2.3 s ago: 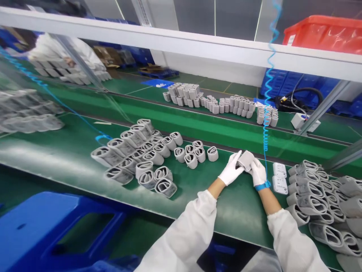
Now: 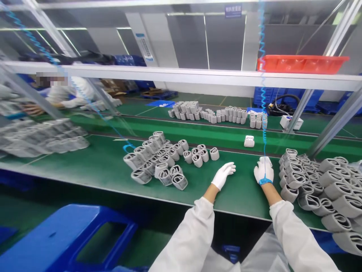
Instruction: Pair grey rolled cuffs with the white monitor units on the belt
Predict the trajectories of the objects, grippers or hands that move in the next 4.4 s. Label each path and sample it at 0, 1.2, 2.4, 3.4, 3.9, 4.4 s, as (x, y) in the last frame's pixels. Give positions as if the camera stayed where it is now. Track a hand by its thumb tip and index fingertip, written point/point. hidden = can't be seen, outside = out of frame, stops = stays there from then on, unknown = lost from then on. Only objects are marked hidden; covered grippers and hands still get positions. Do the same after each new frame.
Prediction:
grey rolled cuff: (214, 153) (213, 153) (245, 161) (243, 160) stops
white monitor unit: (264, 170) (224, 178) hidden (236, 154) (237, 156) (239, 158)
left hand: (232, 165)/(233, 163) (224, 187)/(222, 165) unknown
right hand: (257, 166)/(256, 164) (209, 159)/(213, 143) (247, 159)/(243, 156) (243, 157)/(239, 156) (238, 162)/(239, 157) (239, 163)/(239, 154)

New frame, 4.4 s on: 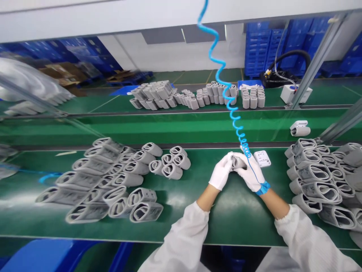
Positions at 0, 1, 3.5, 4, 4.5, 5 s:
grey rolled cuff: (239, 162) (230, 165) (246, 151) (247, 127) (255, 133) (255, 133)
white monitor unit: (232, 162) (232, 173) hidden hidden (255, 126) (255, 126)
left hand: (234, 159)/(235, 153) (235, 163)/(236, 157) (241, 166)/(232, 144) (225, 153)/(219, 142) (209, 176)/(207, 160) (163, 160)/(169, 153)
right hand: (234, 168)/(232, 155) (242, 159)/(237, 153) (238, 162)/(236, 154) (234, 126)/(237, 124) (232, 152)/(236, 137) (232, 162)/(230, 153)

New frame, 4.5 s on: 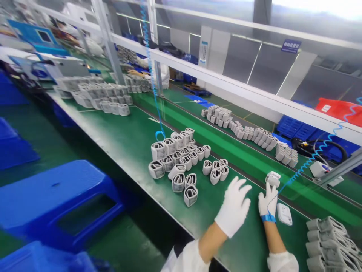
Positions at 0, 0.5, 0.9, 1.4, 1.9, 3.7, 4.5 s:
grey rolled cuff: (207, 167) (207, 168) (207, 168) (204, 168) (205, 170) (282, 196) (266, 196)
white monitor unit: (284, 214) (284, 214) (284, 214) (284, 214) (284, 214) hidden (256, 189)
left hand: (249, 199)/(254, 186) (213, 165)/(217, 162) (209, 168)/(208, 166) (211, 169)/(208, 165) (213, 169)/(211, 166) unknown
right hand: (260, 191)/(266, 181) (255, 199)/(255, 190) (253, 200)/(251, 193) (253, 201)/(250, 194) (253, 202)/(250, 195) (280, 191)/(280, 188) (269, 194)/(263, 188)

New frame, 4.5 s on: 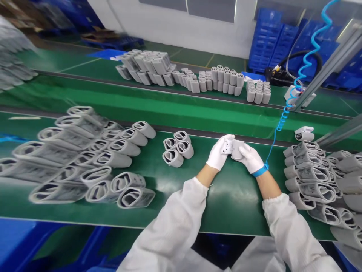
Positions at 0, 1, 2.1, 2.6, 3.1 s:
grey rolled cuff: (238, 150) (237, 150) (234, 152) (230, 150) (231, 152)
white monitor unit: (227, 146) (230, 149) (229, 155) (232, 158) (232, 159)
left hand: (224, 136)/(229, 136) (226, 144)/(232, 134) (237, 151)/(238, 144) unknown
right hand: (239, 147)/(235, 141) (233, 150)/(233, 142) (233, 160)/(227, 146) (242, 145)/(236, 138) (240, 149)/(236, 141)

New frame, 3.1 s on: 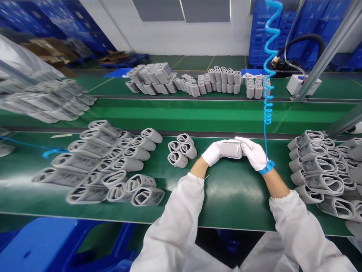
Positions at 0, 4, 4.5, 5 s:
grey rolled cuff: (231, 149) (298, 161) stops
white monitor unit: (233, 156) (298, 148) stops
right hand: (239, 145)/(235, 138) (236, 163)/(235, 152) (236, 163)/(233, 153) (234, 168)/(231, 162)

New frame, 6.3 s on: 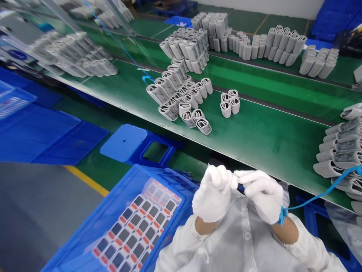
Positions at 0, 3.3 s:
bunch of four grey rolled cuffs: (230, 103) (297, 137)
small bunch of grey rolled cuffs: (195, 118) (271, 129)
left hand: (205, 183)/(213, 188) (268, 130)/(265, 121)
right hand: (244, 189)/(241, 195) (290, 142)/(300, 134)

